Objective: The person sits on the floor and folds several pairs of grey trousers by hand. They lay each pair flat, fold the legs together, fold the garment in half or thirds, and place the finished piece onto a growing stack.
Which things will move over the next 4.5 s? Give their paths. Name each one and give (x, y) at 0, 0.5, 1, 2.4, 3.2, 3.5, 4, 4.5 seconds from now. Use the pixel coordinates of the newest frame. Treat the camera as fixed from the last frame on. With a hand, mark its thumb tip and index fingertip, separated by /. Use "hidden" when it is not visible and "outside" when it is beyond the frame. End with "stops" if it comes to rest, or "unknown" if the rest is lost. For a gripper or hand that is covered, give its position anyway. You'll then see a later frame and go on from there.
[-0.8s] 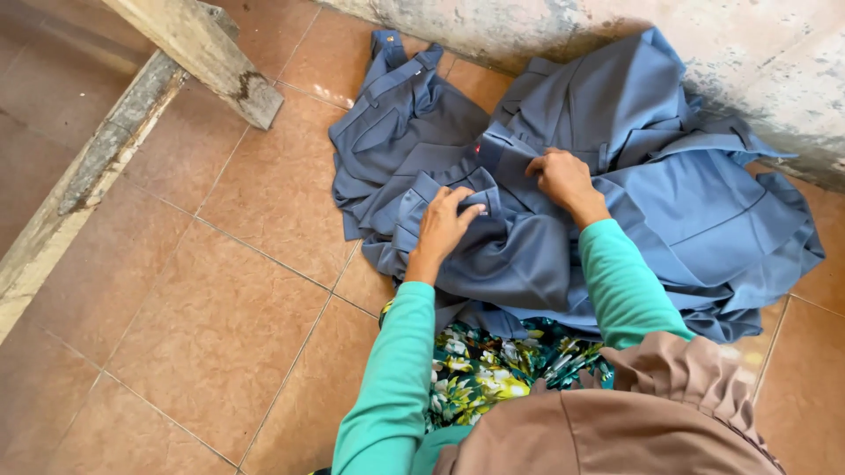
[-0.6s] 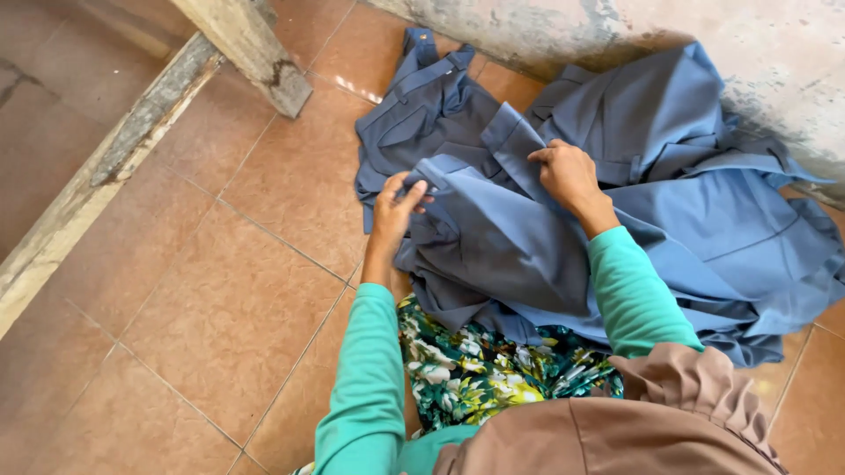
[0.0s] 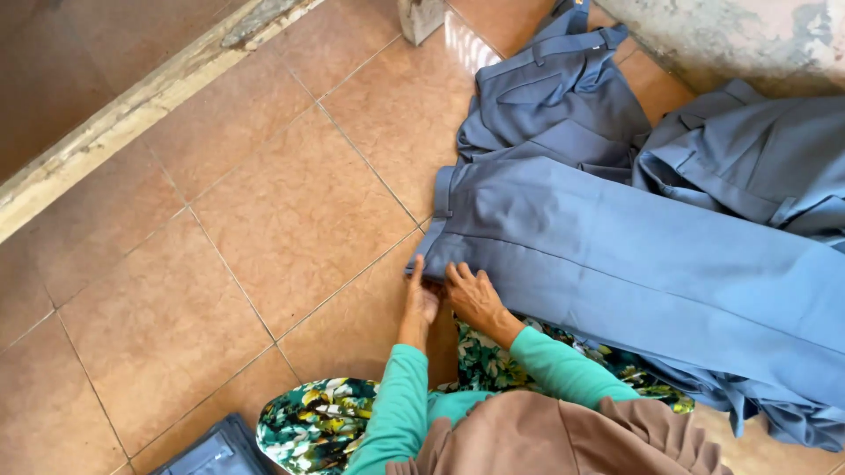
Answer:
grey-blue trousers: (640, 270) (609, 250) (501, 232) (347, 284) (321, 304) (315, 303) (315, 305) (320, 295)
left hand: (416, 249)/(413, 262) (383, 215)/(367, 217) (305, 299)/(299, 315) (268, 359)/(251, 373) (339, 292)/(325, 270) (337, 291)/(316, 272) (337, 289)/(315, 273) (359, 308)/(350, 297)
right hand: (449, 297)/(452, 284) (506, 275)/(507, 269) (422, 281)/(418, 277) (395, 306)/(396, 309) (446, 222)/(433, 206) (436, 209)/(444, 202) (441, 235)/(464, 214) (436, 231)/(446, 207)

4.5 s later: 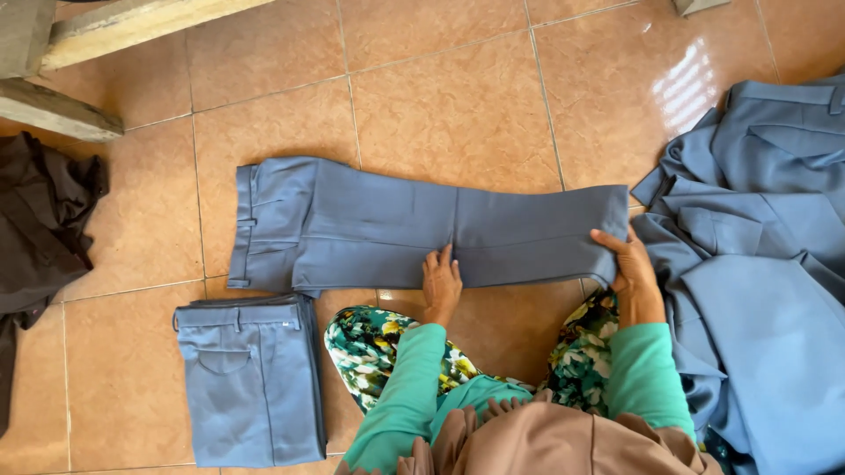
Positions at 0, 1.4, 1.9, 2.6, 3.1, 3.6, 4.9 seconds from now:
grey-blue trousers: (429, 231) (430, 230) (496, 235) (479, 236) (477, 241) (448, 261) (473, 253)
left hand: (455, 261)/(452, 246) (433, 262)/(424, 240) (535, 279)/(530, 261) (425, 254)/(415, 255) (439, 279)/(408, 274) (416, 298)/(396, 289) (468, 303)/(446, 304)
right hand: (588, 234)/(608, 214) (562, 253)/(587, 232) (587, 226)/(611, 185) (508, 282)/(515, 251) (506, 317)/(513, 271) (512, 313)/(496, 273) (515, 254)/(525, 256)

